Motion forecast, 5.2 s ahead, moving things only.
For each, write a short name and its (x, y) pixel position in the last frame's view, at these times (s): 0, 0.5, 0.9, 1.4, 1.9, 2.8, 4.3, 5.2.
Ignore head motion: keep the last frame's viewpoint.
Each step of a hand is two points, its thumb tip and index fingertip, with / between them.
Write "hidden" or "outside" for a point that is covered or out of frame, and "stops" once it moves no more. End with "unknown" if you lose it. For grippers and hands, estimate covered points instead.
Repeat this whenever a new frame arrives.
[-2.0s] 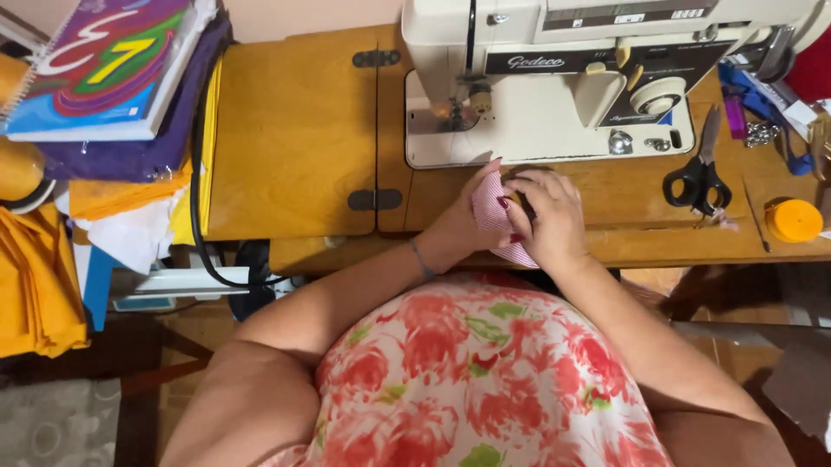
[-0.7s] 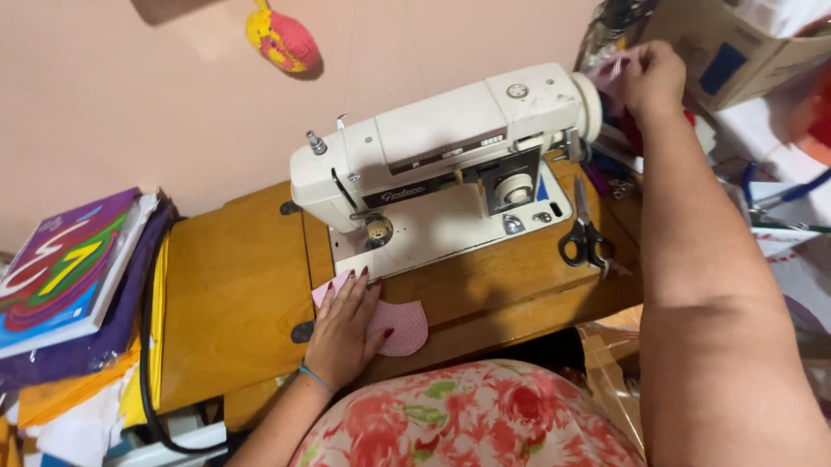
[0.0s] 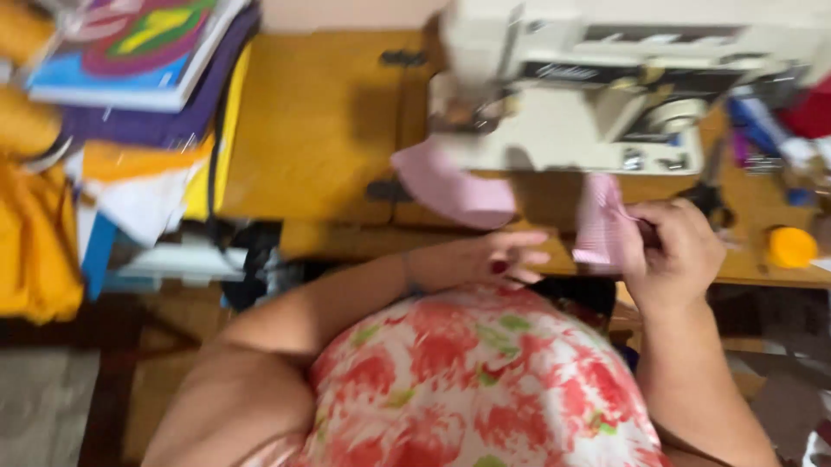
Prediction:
pink checked curved fabric piece: (601, 223) (472, 225) (482, 246) (480, 267) (477, 264) (464, 197) (526, 237) (595, 219)
left hand: (493, 264)/(541, 238) (466, 224)/(481, 213) (458, 246)/(479, 239) (482, 310)/(513, 216) (461, 282)/(514, 243) (418, 159)/(416, 156) (519, 231)/(490, 223) (560, 257)/(565, 223)
right hand: (623, 211)/(631, 213) (468, 286)/(465, 268) (510, 268)/(509, 250) (497, 289)/(486, 284) (514, 290)/(501, 295) (510, 203)/(518, 185) (569, 214)/(563, 202) (606, 232)/(599, 231)

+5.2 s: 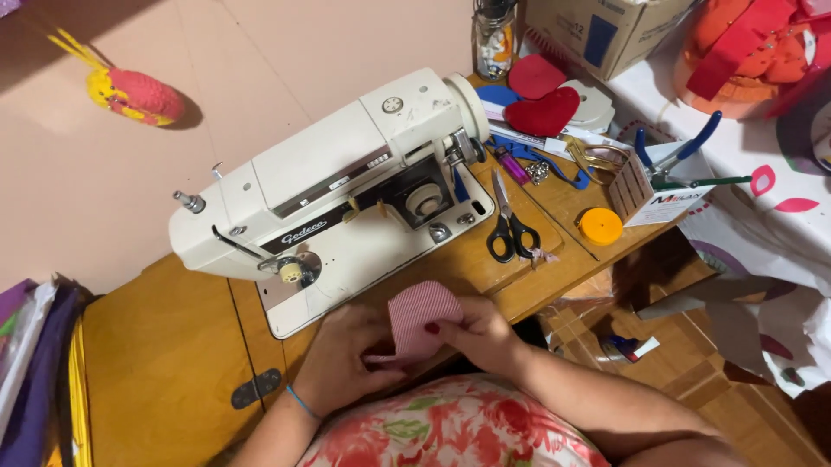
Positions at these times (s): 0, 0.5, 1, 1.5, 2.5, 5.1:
pink checked curved fabric piece: (418, 322) (420, 330) (436, 312) (379, 343) (380, 344) (204, 409)
left hand: (408, 376)/(400, 339) (402, 389)/(401, 323) (404, 383)/(398, 314) (372, 339)/(368, 332) (361, 327)/(354, 344) (73, 379)/(119, 334)
right hand: (431, 329)/(427, 330) (437, 330)/(427, 319) (452, 309)/(440, 302) (561, 115)/(563, 108) (496, 94)/(488, 79) unknown

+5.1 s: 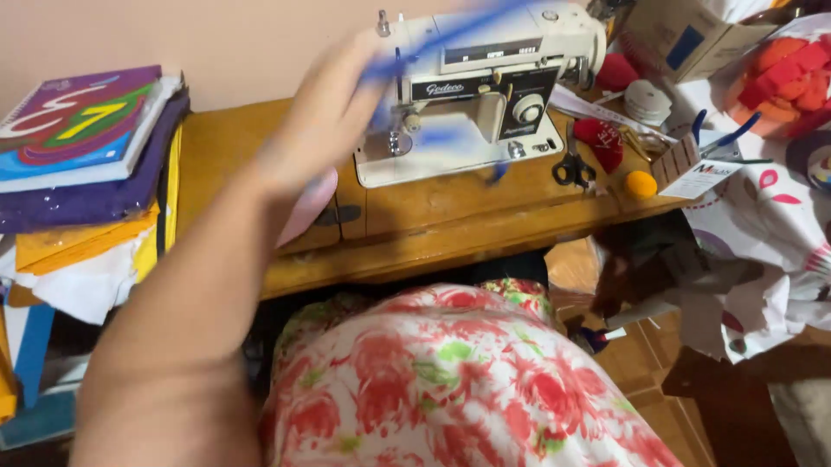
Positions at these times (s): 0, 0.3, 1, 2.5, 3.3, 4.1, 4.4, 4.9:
blue ribbon roll: hidden hidden (418, 259) (418, 286) (417, 295) (423, 292) (421, 280) (427, 279)
left hand: (391, 60)/(411, 55) (291, 321)/(302, 320) (394, 248)/(394, 242) (402, 268)/(397, 263) (407, 275)/(402, 269) (406, 280)/(401, 273) (394, 274)/(394, 270) (402, 277)/(399, 269)

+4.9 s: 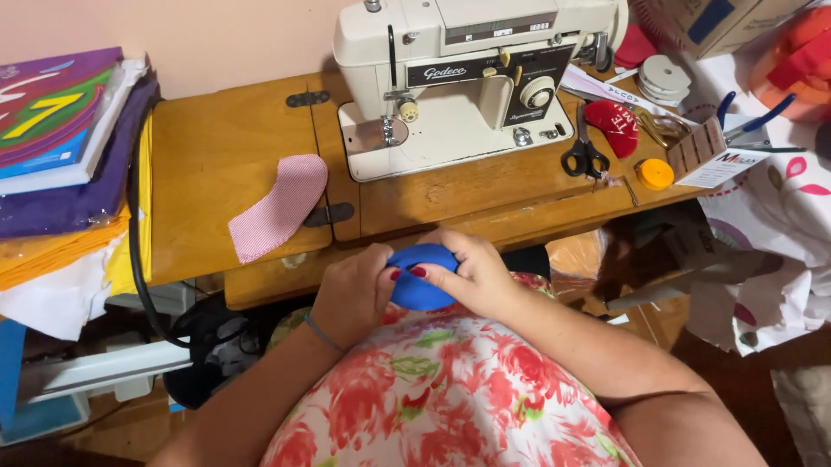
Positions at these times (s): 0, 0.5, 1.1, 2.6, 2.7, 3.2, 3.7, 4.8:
blue ribbon roll: (422, 276) (423, 265) (422, 278) (438, 252) (431, 254) (435, 256) (436, 246) (442, 223)
left hand: (395, 272)/(391, 261) (388, 269)/(390, 253) (398, 268)/(395, 260) (412, 261)/(402, 246) (409, 259)/(398, 244) (413, 262)/(402, 247) (408, 255)/(398, 239) (417, 272)/(403, 211)
right hand: (416, 266)/(417, 244) (429, 256)/(430, 234) (414, 270)/(412, 247) (460, 236)/(461, 221) (450, 238)/(447, 224) (436, 258)/(445, 227) (448, 235)/(459, 214) (466, 207)/(459, 195)

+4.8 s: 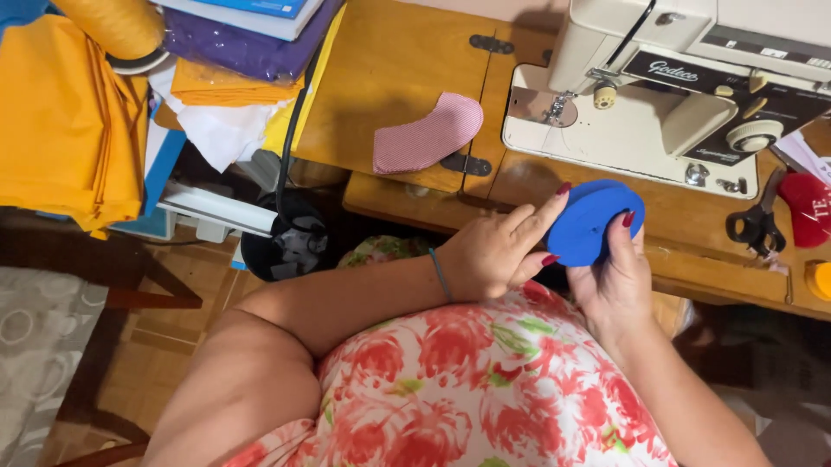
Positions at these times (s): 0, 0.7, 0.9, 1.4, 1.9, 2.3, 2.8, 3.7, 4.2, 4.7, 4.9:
blue ribbon roll: (593, 223) (576, 271) (573, 270) (518, 243) (520, 263) (536, 282) (518, 283) (521, 249) (532, 266) (550, 275) (541, 270)
left hand: (548, 258)/(566, 195) (593, 273)/(582, 252) (567, 281)/(568, 258) (519, 258)/(508, 234) (505, 278)/(499, 249) (530, 294)/(523, 263) (516, 285)/(501, 260) (527, 251)/(507, 228) (515, 277)/(504, 256) (535, 292)/(523, 265) (535, 282)/(519, 256)
right hand: (623, 220)/(620, 205) (586, 220)/(570, 218) (593, 225)/(552, 219) (602, 269)/(590, 277) (673, 388)/(685, 398) (558, 310)/(570, 279) (650, 298)/(645, 309) (581, 297)/(584, 302) (666, 364)/(676, 361) (556, 306)/(571, 257) (557, 297)/(567, 276)

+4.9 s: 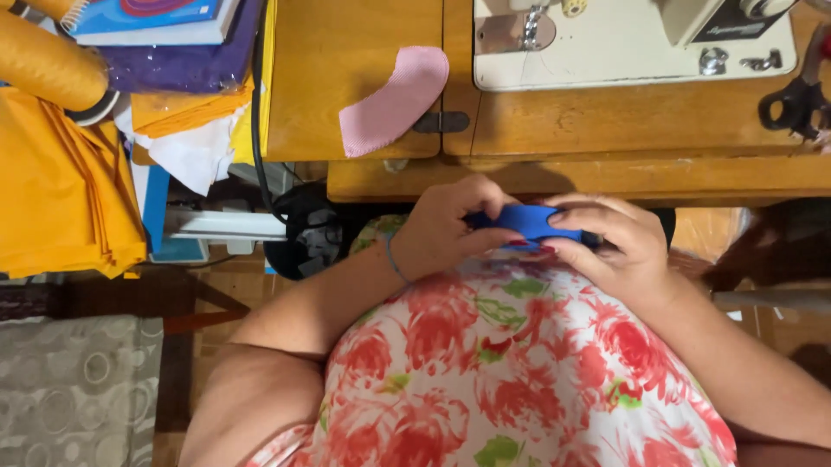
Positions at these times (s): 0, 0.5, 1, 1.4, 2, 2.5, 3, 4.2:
blue ribbon roll: (522, 223) (536, 244) (535, 252) (537, 251) (522, 252) (522, 242) (515, 238) (522, 236)
left hand: (517, 237)/(496, 213) (528, 239)/(535, 218) (534, 266)/(527, 240) (529, 263)/(532, 235) (512, 264)/(520, 231) (511, 249)/(516, 222) (506, 240)/(511, 219) (504, 251)/(499, 242)
right hand: (544, 247)/(549, 223) (532, 250)/(532, 231) (562, 255)/(544, 236) (559, 249)/(553, 232) (808, 259)/(808, 231) (589, 269)/(595, 243) (626, 252)/(626, 248) (533, 238)/(529, 227)

